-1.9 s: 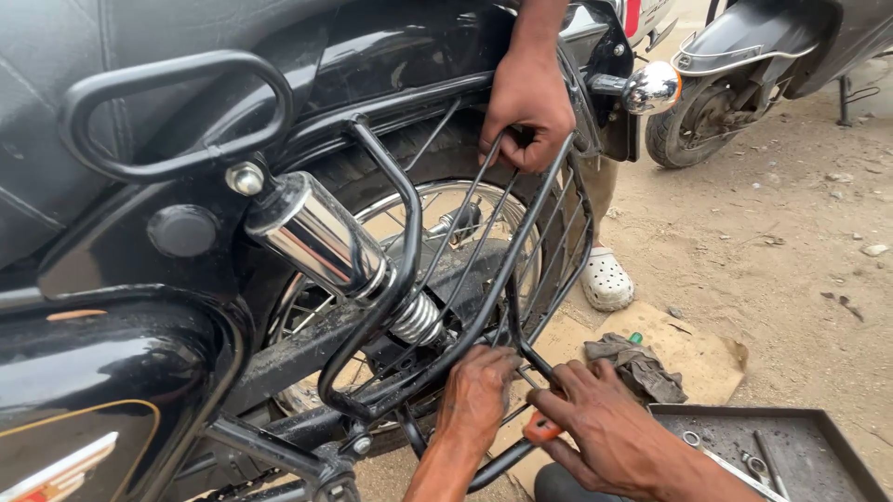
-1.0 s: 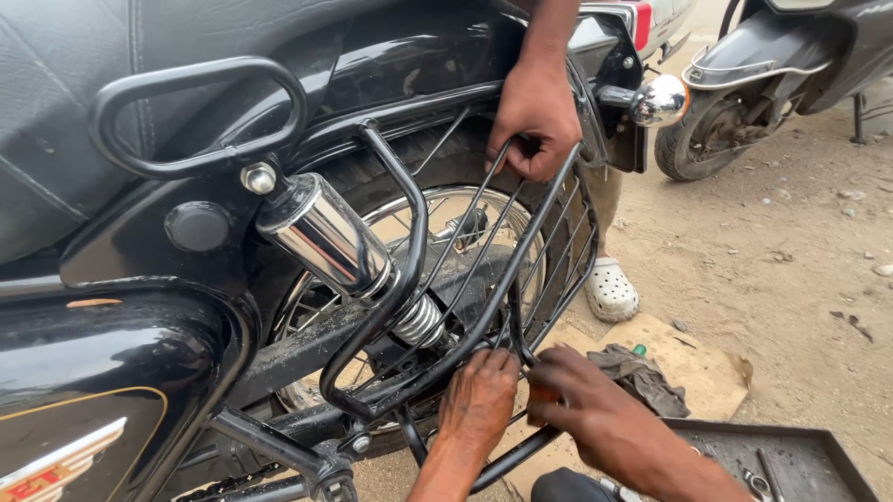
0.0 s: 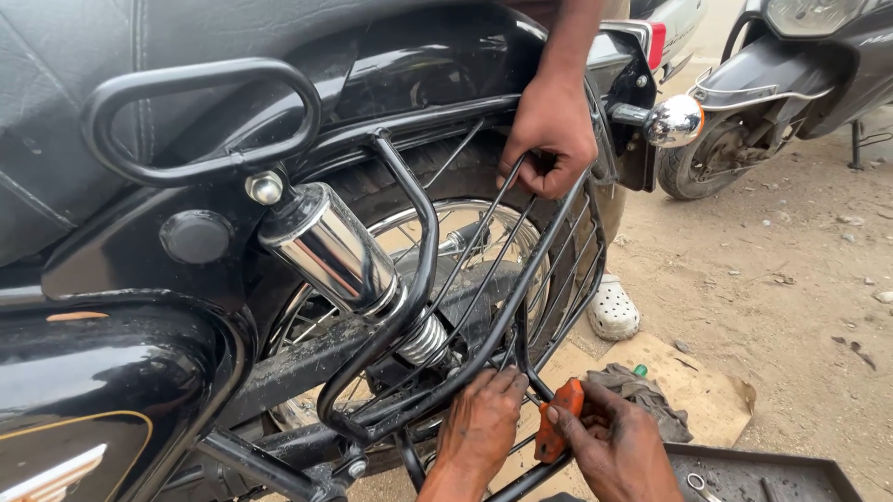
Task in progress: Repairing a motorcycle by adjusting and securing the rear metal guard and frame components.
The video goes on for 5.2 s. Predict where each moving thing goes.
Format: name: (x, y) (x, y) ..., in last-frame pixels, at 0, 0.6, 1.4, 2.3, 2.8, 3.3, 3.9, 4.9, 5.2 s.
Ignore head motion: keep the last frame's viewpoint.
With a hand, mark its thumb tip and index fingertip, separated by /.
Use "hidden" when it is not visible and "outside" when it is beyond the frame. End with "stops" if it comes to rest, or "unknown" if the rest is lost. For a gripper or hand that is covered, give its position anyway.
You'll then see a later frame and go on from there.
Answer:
orange T-handle wrench: (558, 420) (553, 414) (549, 409) (553, 409) (573, 407) (567, 411) (573, 395) (566, 416) (551, 425)
left hand: (506, 400)/(518, 376) (505, 397)/(513, 376) (507, 389)/(519, 379) (505, 389)/(523, 376) (521, 386)/(534, 373) (521, 390)/(534, 377) stops
right hand: (551, 410)/(570, 397) (544, 404)/(557, 391) (576, 392)/(558, 399) (552, 422)/(559, 389) (569, 440)/(555, 400) (575, 432)/(575, 393) (571, 444)/(557, 410) (572, 441)/(558, 403) (560, 445)/(557, 403)

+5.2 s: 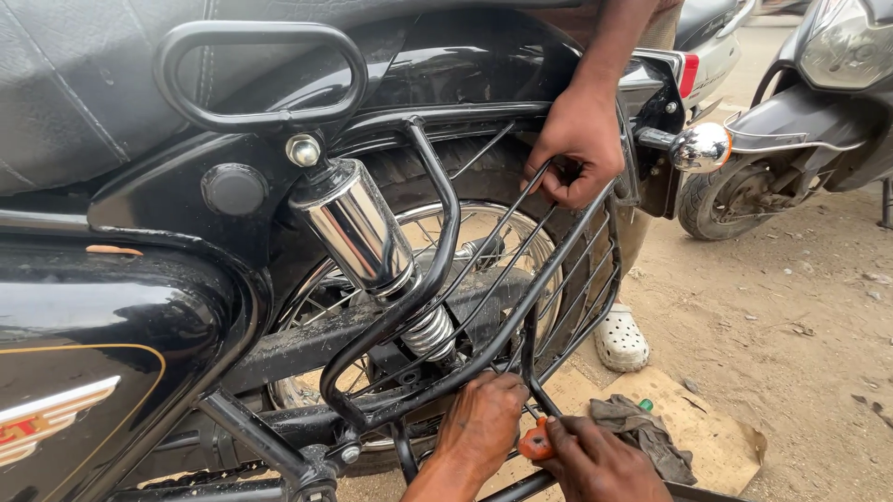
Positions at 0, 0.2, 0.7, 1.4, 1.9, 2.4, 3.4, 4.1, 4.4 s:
orange T-handle wrench: (539, 441) (540, 437) (546, 438) (550, 433) (550, 435) (550, 431) (559, 416) (550, 429) (552, 426)
right hand: (546, 461)/(546, 420) (547, 460)/(549, 414) (528, 461)/(550, 415) (534, 471)/(545, 407) (547, 460)/(543, 400) (533, 460)/(562, 406) (548, 431)/(565, 408) (537, 462)/(554, 403) (546, 464)/(541, 402)

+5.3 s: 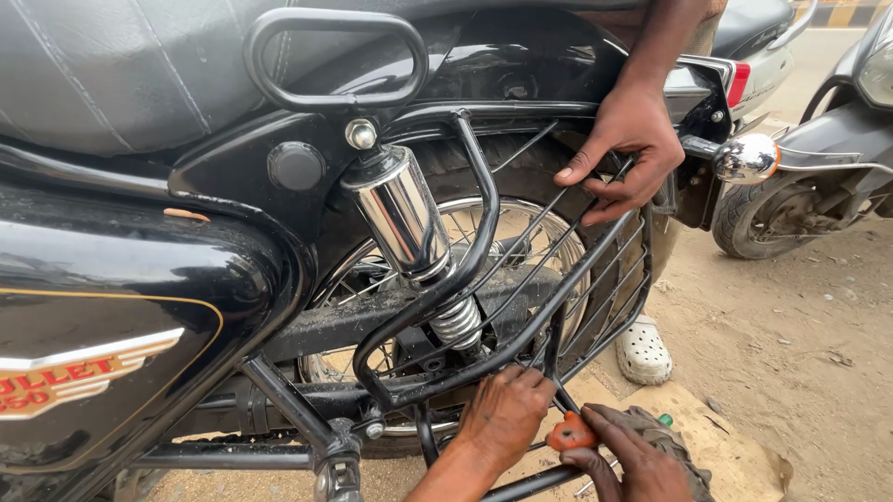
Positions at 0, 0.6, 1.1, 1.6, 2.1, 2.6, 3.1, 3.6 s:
orange T-handle wrench: (571, 434) (572, 443) outside hidden hidden hidden hidden hidden
dirty grey rag: (666, 445) (666, 445) (666, 445) (666, 445) (666, 445) (647, 429) (593, 467) outside
small metal bolt: hidden hidden hidden hidden (657, 491) outside (622, 492) hidden
left hand: (533, 401)/(544, 392) (523, 389)/(529, 385) (553, 399)/(550, 378) (564, 405)/(555, 385) (660, 496)/(654, 491) outside/(575, 499) (610, 496)/(609, 483) (583, 477)/(556, 474)
right hand: (574, 457)/(585, 407) (595, 475)/(592, 450) outside outside (662, 490)/(659, 501) (658, 416)/(652, 407) (605, 454)/(594, 453) (626, 458)/(633, 457)

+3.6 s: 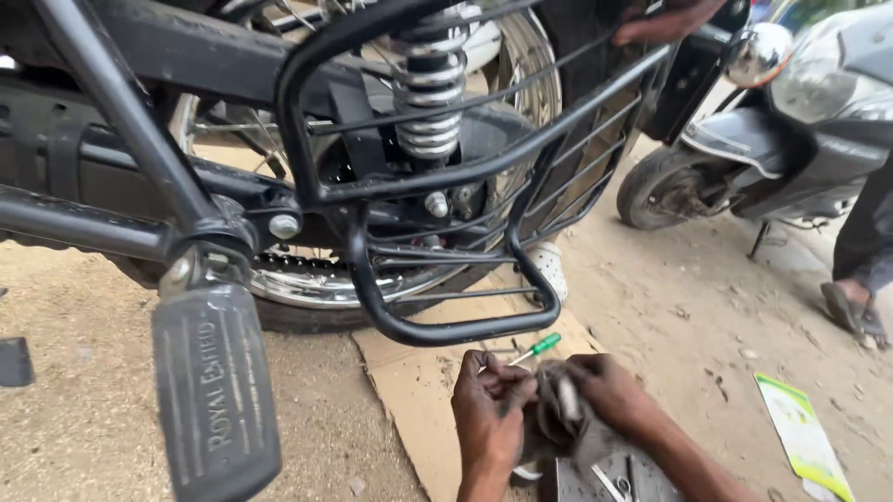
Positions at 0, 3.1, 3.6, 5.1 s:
dirty grey rag: (561, 411) hidden (616, 361) (616, 361)
small metal bolt: hidden (544, 368) (570, 265) hidden
left hand: (538, 377)/(509, 369) (548, 347)/(516, 329) (421, 154)/(411, 143) (358, 51)/(365, 77)
right hand: (568, 368)/(565, 369) (600, 328)/(593, 283) (579, 284)/(571, 276) (469, 210)/(474, 198)

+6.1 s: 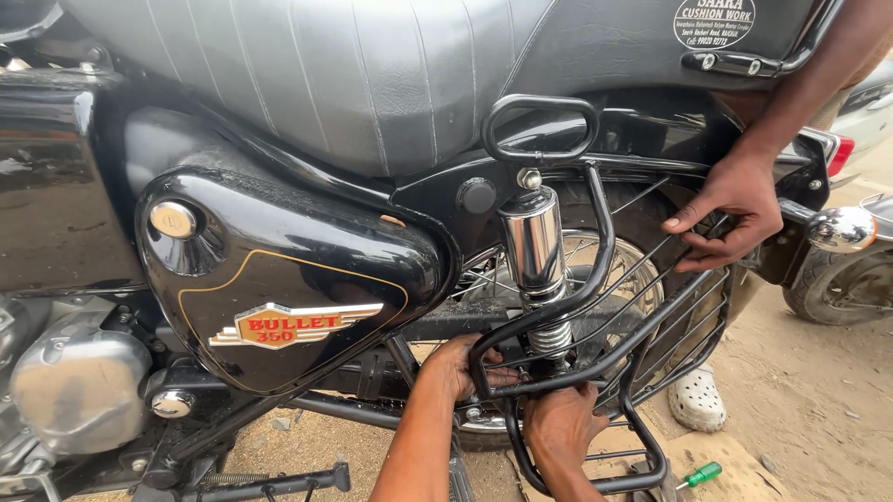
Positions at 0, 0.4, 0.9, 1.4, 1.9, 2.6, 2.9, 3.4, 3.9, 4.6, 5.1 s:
left hand: (495, 356)/(497, 352) (492, 339)/(497, 355) (505, 356)/(507, 364) (520, 374)/(525, 374) (522, 377)/(526, 373) (519, 374)/(522, 375) (520, 373)/(522, 374) (517, 372)/(520, 375) (513, 371)/(518, 375) (519, 368)/(521, 371) (522, 372)/(523, 374)
right hand: (536, 401)/(541, 395) (537, 397)/(541, 391) (526, 386)/(533, 391) (533, 400)/(533, 391) stops

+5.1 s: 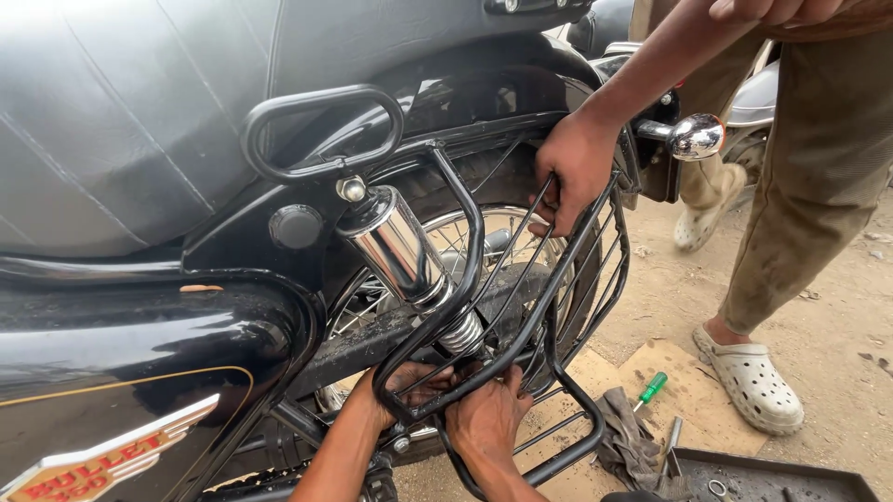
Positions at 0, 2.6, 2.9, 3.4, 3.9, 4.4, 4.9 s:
orange T-handle wrench: hidden (518, 444) (513, 441) (528, 451) (505, 468) outside outside
left hand: (443, 370)/(446, 371) (423, 380)/(433, 375) (423, 376)/(431, 372) (390, 356)/(407, 359) (405, 368)/(412, 370) (400, 375)/(410, 368) (403, 371)/(408, 363)
right hand: (454, 394)/(461, 388) (531, 453)/(523, 440) (522, 456)/(515, 446) (533, 456)/(524, 426) (494, 449)/(506, 456) outside/(468, 494) outside

